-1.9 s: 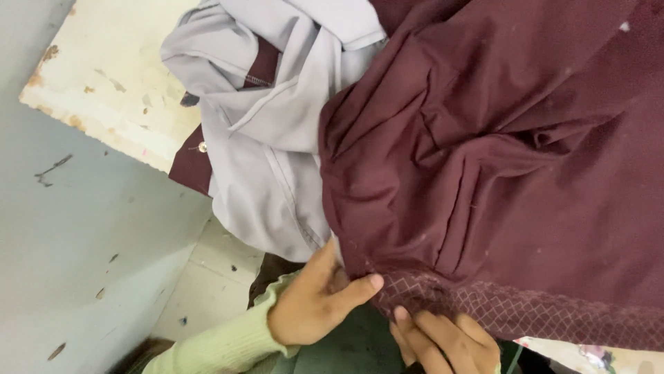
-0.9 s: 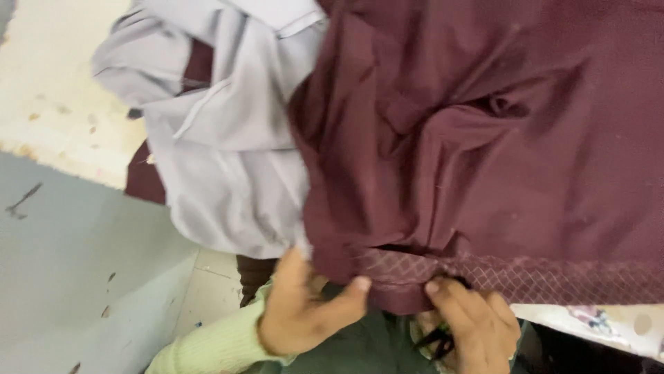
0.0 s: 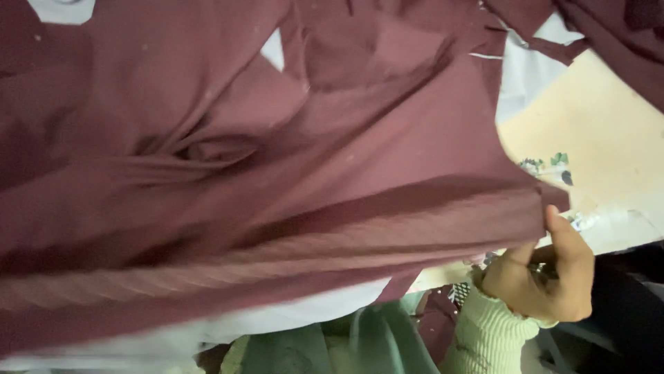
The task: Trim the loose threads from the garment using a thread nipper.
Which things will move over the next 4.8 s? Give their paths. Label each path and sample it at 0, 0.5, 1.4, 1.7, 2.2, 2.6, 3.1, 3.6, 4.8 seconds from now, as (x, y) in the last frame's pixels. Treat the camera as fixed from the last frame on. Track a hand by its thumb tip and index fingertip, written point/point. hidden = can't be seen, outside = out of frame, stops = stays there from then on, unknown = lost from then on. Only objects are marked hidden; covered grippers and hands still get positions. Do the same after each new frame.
maroon garment with light grey lining: (270, 166) (203, 182) (189, 206) (187, 211) (173, 215) (175, 214) (165, 218) (153, 226) (149, 205)
green and black thread nipper: (544, 272) (433, 285) (361, 297) (361, 302) (395, 357) (410, 342) (423, 328) (437, 314) (358, 222)
right hand: (541, 217)/(548, 213) (402, 269)/(397, 246) (360, 315)/(343, 283) (357, 314)/(350, 291) (360, 360)/(353, 351) (387, 328)/(387, 310) (356, 320)/(354, 332) (463, 315)/(463, 288) (340, 221)/(320, 207)

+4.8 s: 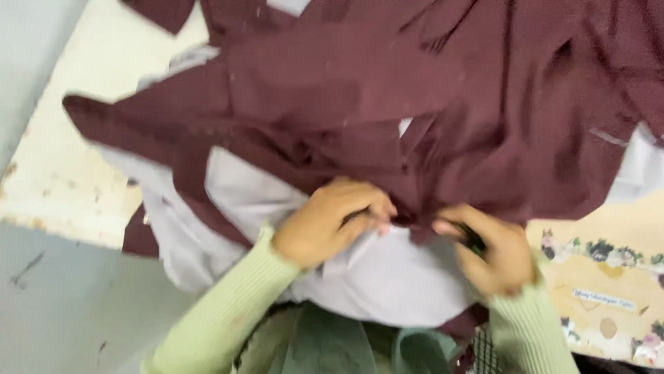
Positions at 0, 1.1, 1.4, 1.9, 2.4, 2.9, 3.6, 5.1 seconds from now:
maroon garment with light grey lining: (311, 161) (320, 169) (321, 158) (312, 159) (296, 164) (287, 167) (296, 164) (299, 165)
green and black thread nipper: (470, 239) (553, 292) (501, 337) (560, 320) (534, 326) (535, 300) (535, 271) (465, 293)
left hand: (388, 219)/(382, 220) (372, 254)/(374, 252) (375, 267)/(372, 262) (367, 308)/(439, 258) (380, 317)/(444, 263) (376, 319)/(436, 256) (402, 303)/(398, 302) (317, 218)/(332, 211)
right hand: (450, 233)/(437, 214) (488, 296)/(532, 246) (470, 326)/(472, 284) (533, 302)/(529, 299) (451, 299)/(443, 289) (498, 312)/(498, 295) (521, 246)/(517, 243) (441, 290)/(427, 295)

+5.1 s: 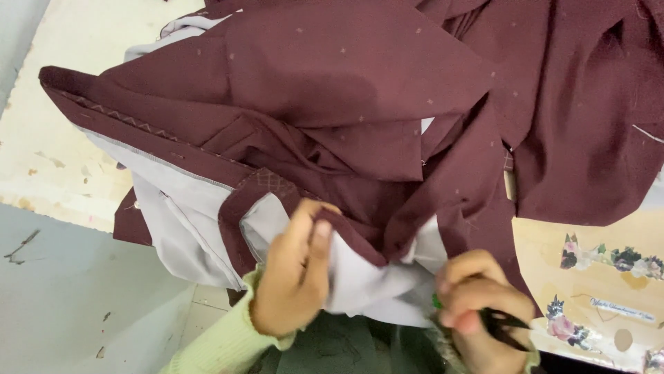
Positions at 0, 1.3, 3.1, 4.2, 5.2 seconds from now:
green and black thread nipper: (493, 322) (466, 337) (514, 340) (509, 321) (458, 344)
left hand: (325, 224)/(342, 215) (403, 288)/(416, 281) (423, 298)/(434, 292) (423, 296)/(428, 290) (405, 261)/(394, 249)
right hand: (466, 319)/(446, 316) (433, 311)/(458, 285) (495, 360)/(492, 346) (452, 325)/(462, 309) (435, 296)/(449, 316)

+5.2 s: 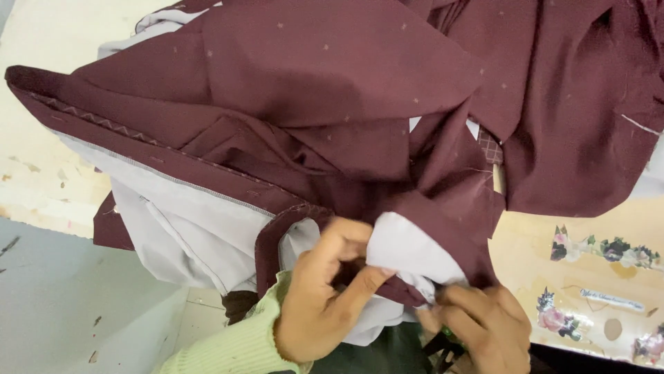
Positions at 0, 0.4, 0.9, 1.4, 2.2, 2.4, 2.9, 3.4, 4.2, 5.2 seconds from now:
maroon garment with light grey lining: (290, 161) (301, 164) (314, 164) (320, 164) (308, 167) (309, 168) (299, 170) (289, 169) (293, 170) (346, 148)
green and black thread nipper: (446, 345) (478, 334) (497, 350) (488, 364) (492, 366) (473, 363) (429, 356) (481, 321) (486, 351) (494, 328)
left hand: (390, 264)/(378, 251) (384, 276)/(419, 270) (413, 311)/(412, 258) (419, 317)/(412, 254) (422, 293)/(412, 256) (417, 293)/(415, 254) (381, 271)/(363, 231) (424, 329)/(406, 249) (407, 298)/(407, 261) (366, 253)/(380, 231)
right hand: (423, 297)/(437, 316) (431, 309)/(429, 280) (457, 314)/(444, 305) (443, 321)/(442, 320) (461, 332)/(454, 341) (467, 343)/(475, 337) (388, 319)/(403, 307) (428, 293)/(438, 254) (465, 323)/(444, 298) (467, 334)/(471, 296)

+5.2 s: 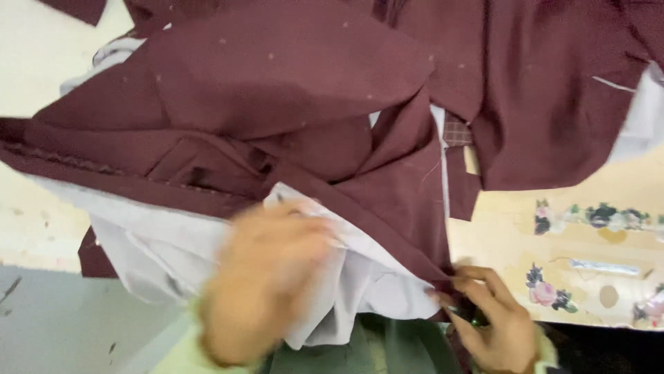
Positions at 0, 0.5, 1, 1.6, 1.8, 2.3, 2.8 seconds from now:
maroon garment with light grey lining: (270, 161) (576, 300) outside outside outside outside outside
green and black thread nipper: (474, 314) outside outside outside outside outside outside
right hand: (448, 323)/(450, 285) outside unknown

